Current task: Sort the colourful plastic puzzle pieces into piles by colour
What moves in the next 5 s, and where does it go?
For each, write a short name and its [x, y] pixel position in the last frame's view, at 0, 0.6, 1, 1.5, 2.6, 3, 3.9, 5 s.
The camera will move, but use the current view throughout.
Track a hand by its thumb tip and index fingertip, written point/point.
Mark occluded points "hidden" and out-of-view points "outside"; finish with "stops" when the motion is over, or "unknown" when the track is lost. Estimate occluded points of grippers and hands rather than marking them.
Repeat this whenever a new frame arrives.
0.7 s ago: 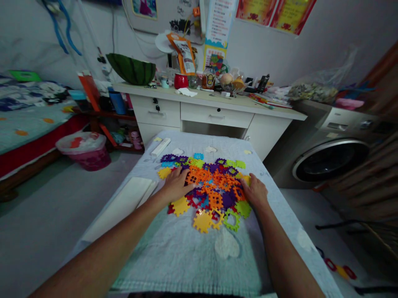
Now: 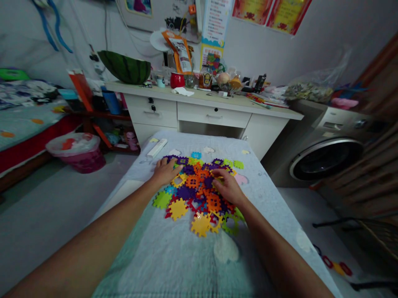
pile of colourful plastic puzzle pieces: [199, 192] [203, 192] [204, 192] [205, 196] [207, 191] [206, 189] [209, 192] [204, 190]
left hand: [181, 167]/[176, 161] [178, 160]/[174, 154] [190, 160]/[186, 153] [203, 174]/[205, 166] [197, 201]/[194, 173] [201, 180]/[201, 170] [192, 220]/[188, 181] [203, 182]/[201, 169]
right hand: [215, 182]/[212, 174] [236, 163]/[242, 161] [222, 165]/[225, 158] [216, 171]/[212, 163] [211, 172]/[211, 165] [215, 165]/[216, 156] unknown

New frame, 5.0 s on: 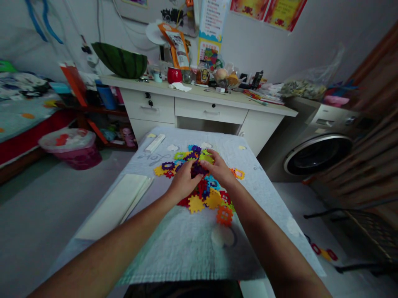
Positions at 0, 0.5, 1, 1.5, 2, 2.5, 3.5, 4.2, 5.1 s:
left hand: [201, 175]/[199, 163] [189, 183]/[176, 163] [192, 181]/[183, 161] [189, 175]/[180, 157] [182, 169]/[172, 155] [177, 171]/[167, 154] [180, 172]/[173, 156] [175, 169]/[170, 156] [175, 171]/[171, 156]

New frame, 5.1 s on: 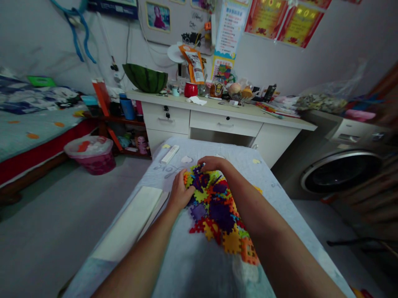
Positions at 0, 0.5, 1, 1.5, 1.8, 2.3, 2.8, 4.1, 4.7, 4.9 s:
pile of colourful plastic puzzle pieces: [213, 205] [221, 209] [221, 207] [218, 205] [217, 206] [216, 204] [212, 203] [217, 203] [214, 201] [213, 202]
left hand: [192, 186]/[187, 169] [201, 186]/[199, 177] [210, 203]/[206, 181] [205, 192]/[200, 176] [200, 187]/[197, 175] [195, 182]/[195, 177] [181, 166]/[174, 165] [215, 225]/[205, 190] [211, 214]/[206, 197] [203, 207]/[201, 199]
right hand: [204, 172]/[198, 170] [244, 184]/[241, 177] [233, 193]/[232, 181] [222, 179]/[218, 172] [231, 191]/[229, 179] [227, 199]/[230, 194] [236, 188]/[235, 185] [223, 178]/[223, 173] [218, 164]/[218, 167] [218, 170]/[219, 166]

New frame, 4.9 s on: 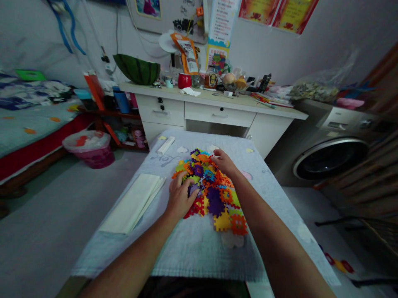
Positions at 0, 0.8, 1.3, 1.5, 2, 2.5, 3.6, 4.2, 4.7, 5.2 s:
pile of colourful plastic puzzle pieces: [205, 185] [207, 183] [206, 183] [207, 182] [208, 181] [204, 173] stops
left hand: [196, 190]/[194, 183] [201, 216]/[198, 180] [192, 186]/[194, 172] [191, 183]/[192, 173] [204, 219]/[198, 180] [201, 192]/[196, 177] [199, 197]/[187, 170] [198, 197]/[191, 173] [198, 197]/[183, 170] [199, 197]/[189, 168]
right hand: [210, 157]/[212, 154] [222, 223]/[223, 187] [215, 179]/[218, 163] [219, 172]/[224, 157] [239, 221]/[237, 192] [219, 181]/[219, 173] [219, 164]/[217, 160] [210, 168]/[207, 160] [212, 163]/[212, 156] [209, 154]/[211, 156]

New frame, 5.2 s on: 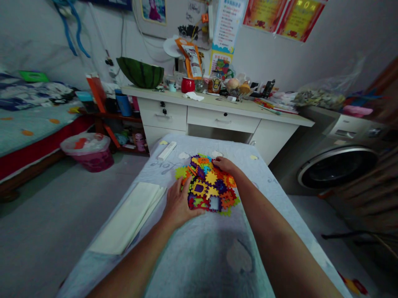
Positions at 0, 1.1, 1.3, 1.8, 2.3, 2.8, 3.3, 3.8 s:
pile of colourful plastic puzzle pieces: [207, 185] [202, 187] [199, 187] [208, 191] stops
left hand: [202, 210]/[191, 178] [205, 206]/[188, 175] [204, 207]/[187, 175] [203, 206]/[188, 174] [204, 206]/[191, 174] [202, 203]/[192, 175] [204, 202]/[189, 174] [192, 191]/[186, 174]
right hand: [213, 162]/[214, 163] [187, 155]/[194, 149] [184, 165]/[186, 158] [203, 166]/[198, 168] [227, 186]/[224, 173] [231, 184]/[224, 175] [215, 177]/[213, 167] [234, 183]/[230, 176]

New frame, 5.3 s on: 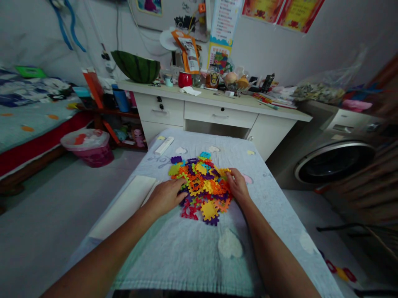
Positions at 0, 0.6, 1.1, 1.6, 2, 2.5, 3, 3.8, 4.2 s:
pile of colourful plastic puzzle pieces: [203, 187] [203, 187] [205, 186] [203, 186] [204, 183] [200, 182] [201, 180] [195, 183] [202, 183]
left hand: [185, 192]/[187, 186] [191, 160]/[189, 162] [193, 189]/[190, 163] [199, 220]/[192, 180] [203, 201]/[194, 171] [218, 229]/[211, 184] [206, 201]/[199, 175] [198, 193]/[179, 166] [195, 187]/[183, 167]
right hand: [227, 173]/[223, 174] [230, 179]/[224, 174] [232, 176]/[228, 174] [229, 177]/[225, 175] [230, 178]/[225, 175] [211, 188]/[214, 177] [214, 185]/[215, 172] [196, 171]/[196, 157] [208, 152]/[206, 154]

